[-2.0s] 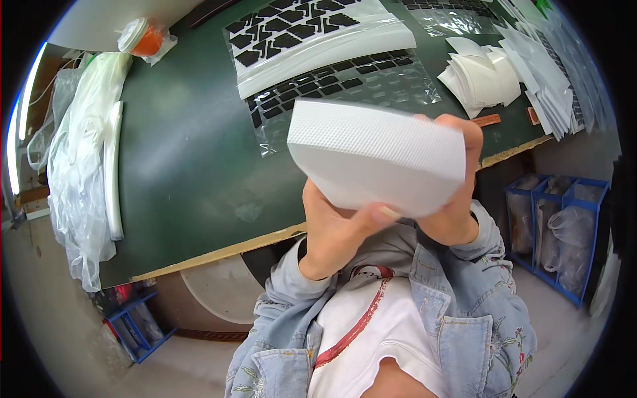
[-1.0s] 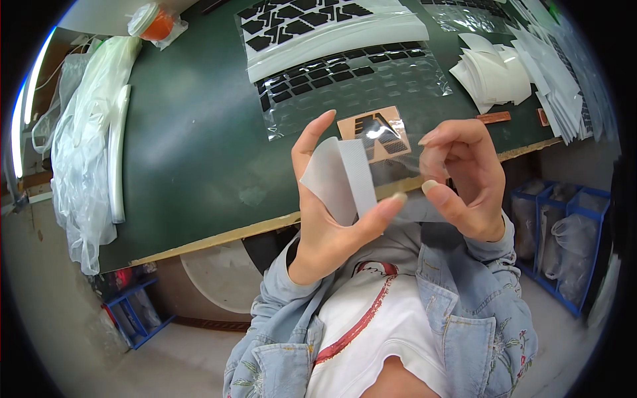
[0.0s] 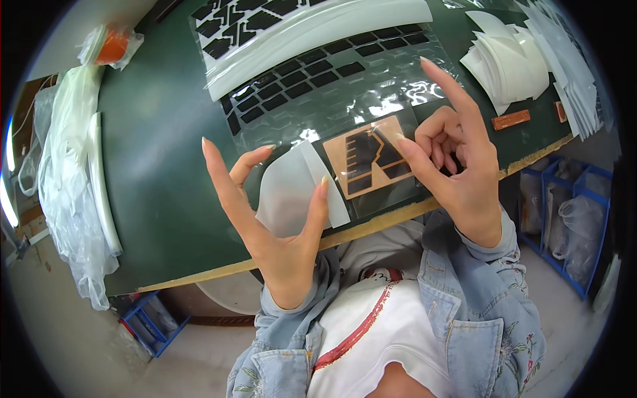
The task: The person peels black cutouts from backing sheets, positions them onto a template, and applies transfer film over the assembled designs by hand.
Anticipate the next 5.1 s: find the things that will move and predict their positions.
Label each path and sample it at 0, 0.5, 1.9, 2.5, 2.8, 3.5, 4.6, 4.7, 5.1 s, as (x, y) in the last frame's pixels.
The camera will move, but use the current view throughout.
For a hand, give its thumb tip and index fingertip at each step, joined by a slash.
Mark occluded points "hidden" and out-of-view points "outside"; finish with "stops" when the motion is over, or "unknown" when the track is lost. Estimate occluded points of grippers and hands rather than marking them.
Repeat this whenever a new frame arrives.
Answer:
clear transfer film with white backing: (333, 184) (330, 173) (325, 181) (332, 175) (330, 176) (285, 225) (302, 212) (290, 239) (141, 107)
assembled black cutout design: (370, 159) (370, 159) (370, 159) (370, 159) (373, 160) (295, 225) (304, 215) (288, 238) (140, 108)
left hand: (325, 184)/(204, 145) (320, 184)/(216, 135) (314, 188)/(289, 166) (322, 184)/(314, 194) (324, 185)/(317, 192) (267, 246)/(192, 218) (295, 257)/(301, 227) (254, 267)/(266, 247) (133, 141)/(141, 119)
right hand: (405, 144)/(420, 66) (407, 148)/(423, 67) (436, 168)/(450, 142) (407, 143)/(423, 143) (406, 143)/(420, 143) (342, 200)/(366, 202) (393, 260)/(378, 236) (428, 221)/(422, 207) outside

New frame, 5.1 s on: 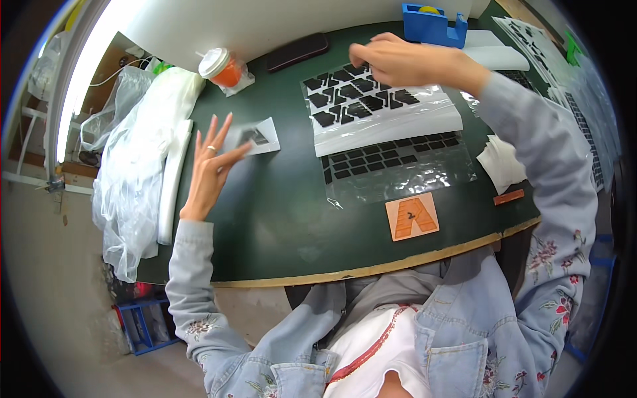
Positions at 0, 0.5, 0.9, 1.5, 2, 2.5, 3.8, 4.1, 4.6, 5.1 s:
large black comb-edged cutout: hidden hidden (408, 99) (402, 100) (448, 157) (401, 210) (410, 219) (417, 214) (420, 216) (409, 216)
small black rectangular cutout: hidden hidden hidden hidden hidden hidden (408, 159) (408, 159) (411, 153) (406, 229)
left hand: (233, 160)/(248, 146) (258, 155)/(251, 146) (288, 127)/(289, 120) (392, 121)/(387, 100) (417, 137)/(422, 101) (413, 232)/(412, 208) (388, 282)/(415, 221) (387, 281)/(415, 221) (388, 281)/(419, 221) (386, 249)/(402, 208)
right hand: (379, 71)/(363, 64) (324, 51)/(309, 42) (403, 92)/(404, 90) (395, 100)/(398, 92) (441, 174)/(452, 154) (421, 233)/(419, 189) (429, 252)/(428, 218) (450, 175)/(443, 163) (426, 155)/(426, 146) (428, 235)/(418, 220)

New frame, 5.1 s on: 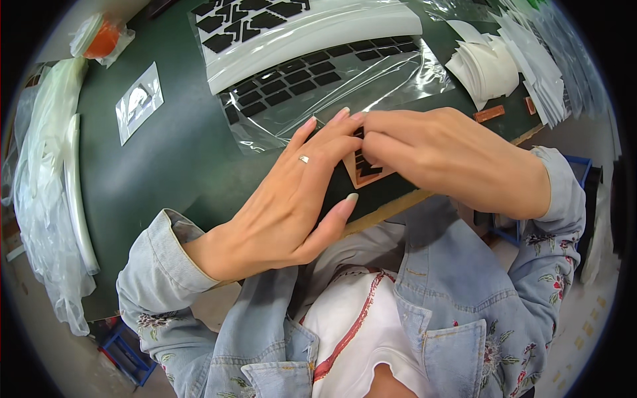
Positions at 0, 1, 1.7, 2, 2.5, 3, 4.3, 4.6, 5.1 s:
small black slanted cutout: hidden hidden hidden (470, 0) outside (394, 159) stops
small clear film piece: hidden hidden hidden hidden hidden hidden (481, 19) (372, 233) (402, 235)
left hand: (344, 203)/(357, 141) (327, 190)/(343, 146) (270, 78)/(276, 40) (278, 86)/(280, 37) (277, 81)/(289, 37) (358, 222)/(379, 177) (365, 292)/(406, 244) (363, 242)/(371, 203) (369, 248)/(397, 207)
right hand: (401, 172)/(384, 154) (458, 118)/(444, 96) (496, 12)/(496, 8) (475, 6)/(475, 2) outside (410, 165)/(413, 160) (498, 46)/(489, 22) (429, 269)/(418, 245) (421, 236)/(430, 223)

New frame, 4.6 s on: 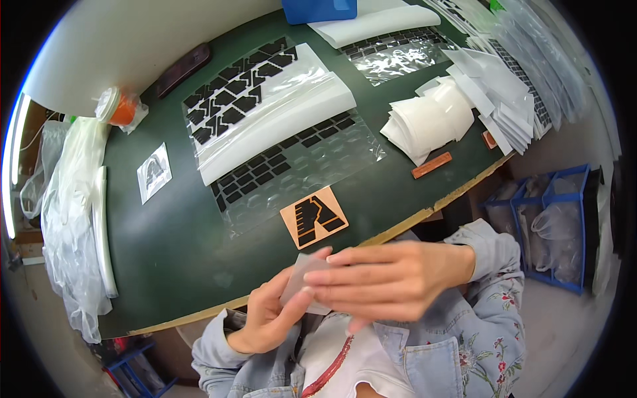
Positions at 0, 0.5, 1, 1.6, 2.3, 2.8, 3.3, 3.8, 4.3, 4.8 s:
small clear film piece: (307, 282) (328, 283) (311, 293) (326, 302) (331, 306) (339, 351) (360, 242) (377, 197) (339, 222) (315, 219)
left hand: (302, 288)/(316, 259) (316, 293)/(325, 262) (307, 300)/(309, 267) (324, 308)/(322, 284) (322, 309)/(326, 285) (317, 334)/(313, 317) (237, 333)/(232, 332) (307, 284)/(300, 240) (306, 272)/(300, 245) (291, 228)/(284, 243)
right hand: (355, 310)/(336, 290) (336, 284)/(337, 274) (325, 290)/(318, 285) (329, 292)/(316, 290) (332, 292)/(324, 291) (320, 338)/(316, 328) (380, 207)/(376, 191) (385, 172)/(373, 155) (353, 195)/(349, 174) (328, 202)/(318, 170)

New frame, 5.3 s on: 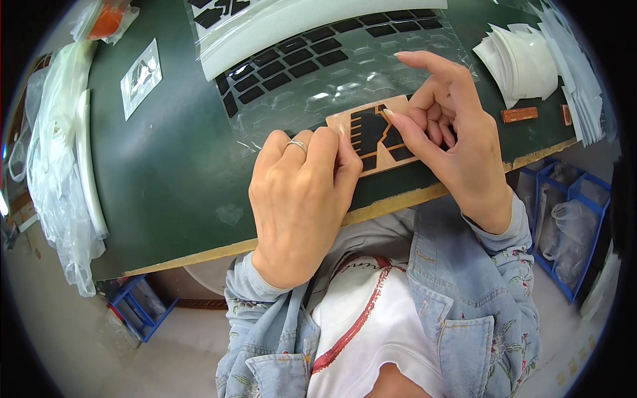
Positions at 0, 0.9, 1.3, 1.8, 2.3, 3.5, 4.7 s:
left hand: (338, 143)/(326, 165) (277, 166)/(311, 116) (278, 166)/(310, 118) (282, 159)/(307, 110) (287, 163)/(308, 118) (168, 105)/(192, 90) (216, 57)/(243, 26)
right hand: (398, 118)/(399, 52) (403, 156)/(374, 120) (394, 170)/(377, 168) (395, 169)/(381, 163) (405, 130)/(400, 83) (438, 100)/(412, 64) (554, 100)/(566, 63)

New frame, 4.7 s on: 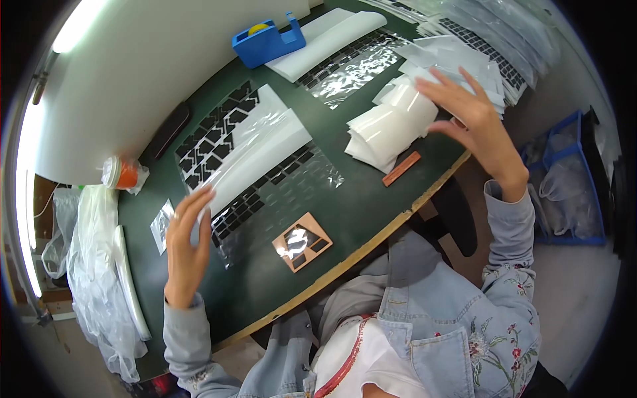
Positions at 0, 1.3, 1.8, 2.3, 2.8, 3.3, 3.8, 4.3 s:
clear transfer film with white backing: hidden (352, 243) (344, 259) (369, 297) (312, 269) (298, 286) (287, 294) (280, 264)
left hand: (209, 218)/(216, 199) (350, 276)/(317, 222) (350, 292)/(319, 250) (345, 283)/(305, 255) (311, 311)/(283, 261) (301, 290)/(286, 286) (302, 292)/(264, 258) (272, 260)/(230, 245)
right hand: (438, 125)/(423, 87) (361, 223)/(322, 194) (333, 227)/(312, 207) (320, 279)/(328, 260) (327, 285)/(327, 233) (345, 247)/(341, 212) (334, 293)/(324, 258) (319, 218)/(318, 192)

